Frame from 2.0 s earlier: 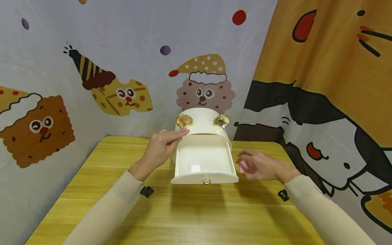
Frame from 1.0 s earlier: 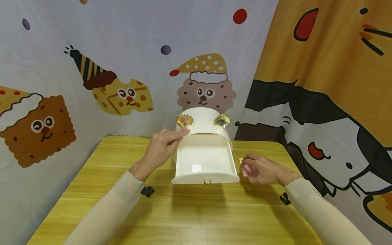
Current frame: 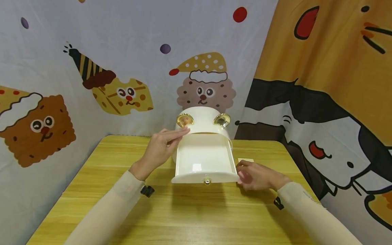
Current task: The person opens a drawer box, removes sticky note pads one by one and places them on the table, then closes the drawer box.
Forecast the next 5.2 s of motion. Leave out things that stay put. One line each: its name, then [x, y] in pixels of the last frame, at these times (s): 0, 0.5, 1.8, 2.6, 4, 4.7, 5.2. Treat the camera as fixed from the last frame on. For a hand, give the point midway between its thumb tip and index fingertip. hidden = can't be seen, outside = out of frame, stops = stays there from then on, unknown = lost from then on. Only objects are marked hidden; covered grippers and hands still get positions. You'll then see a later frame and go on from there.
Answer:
pink sticky note pad: [244, 178] [243, 181] [247, 185] [253, 180] stops
right hand: [239, 182] [239, 184] [244, 189] [251, 184] [245, 178] [241, 174] [241, 172]

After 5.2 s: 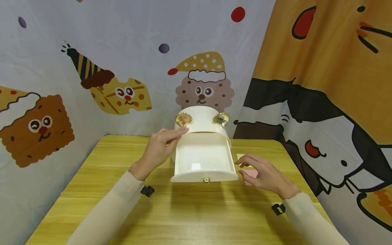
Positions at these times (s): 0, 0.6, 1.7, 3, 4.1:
right hand: [240, 171] [241, 169] [231, 177] [208, 189] [206, 185]

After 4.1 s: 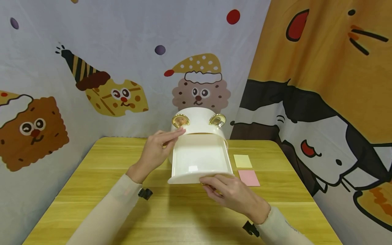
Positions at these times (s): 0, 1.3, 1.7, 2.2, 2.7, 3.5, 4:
white arched drawer with gold knob: [201, 163] [202, 158] [201, 155] [201, 153] [201, 150] [200, 147] [200, 144]
right hand: [203, 186] [204, 176] [204, 172] [205, 167] [203, 162] [201, 156] [201, 152]

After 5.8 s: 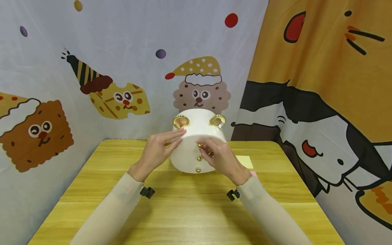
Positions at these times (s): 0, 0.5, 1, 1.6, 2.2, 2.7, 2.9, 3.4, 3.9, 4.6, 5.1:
white rectangular drawer with gold knob: [197, 158] [197, 158] [197, 158] [197, 158] [197, 158] [198, 159] [198, 159] [198, 160] [199, 162] [199, 164] [199, 166]
right hand: [199, 147] [201, 154] [197, 161] [197, 162] [197, 162] [198, 164] [198, 165] [198, 168] [198, 171] [198, 176] [199, 180]

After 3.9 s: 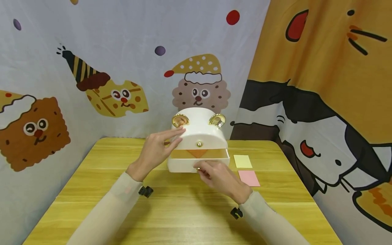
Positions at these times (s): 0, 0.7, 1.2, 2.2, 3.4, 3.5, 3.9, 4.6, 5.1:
white rectangular drawer with gold knob: [198, 162] [199, 164] [199, 167] [200, 169] [200, 170] [200, 171] [200, 172] stops
right hand: [197, 171] [198, 176] [198, 180] [199, 185] [199, 189] [199, 189] [198, 193] stops

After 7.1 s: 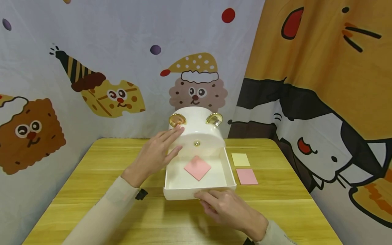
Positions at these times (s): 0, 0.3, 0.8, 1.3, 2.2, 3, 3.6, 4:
right hand: [200, 201] [200, 200] [204, 198] [209, 183] [201, 162] [196, 168] [194, 169] [193, 169]

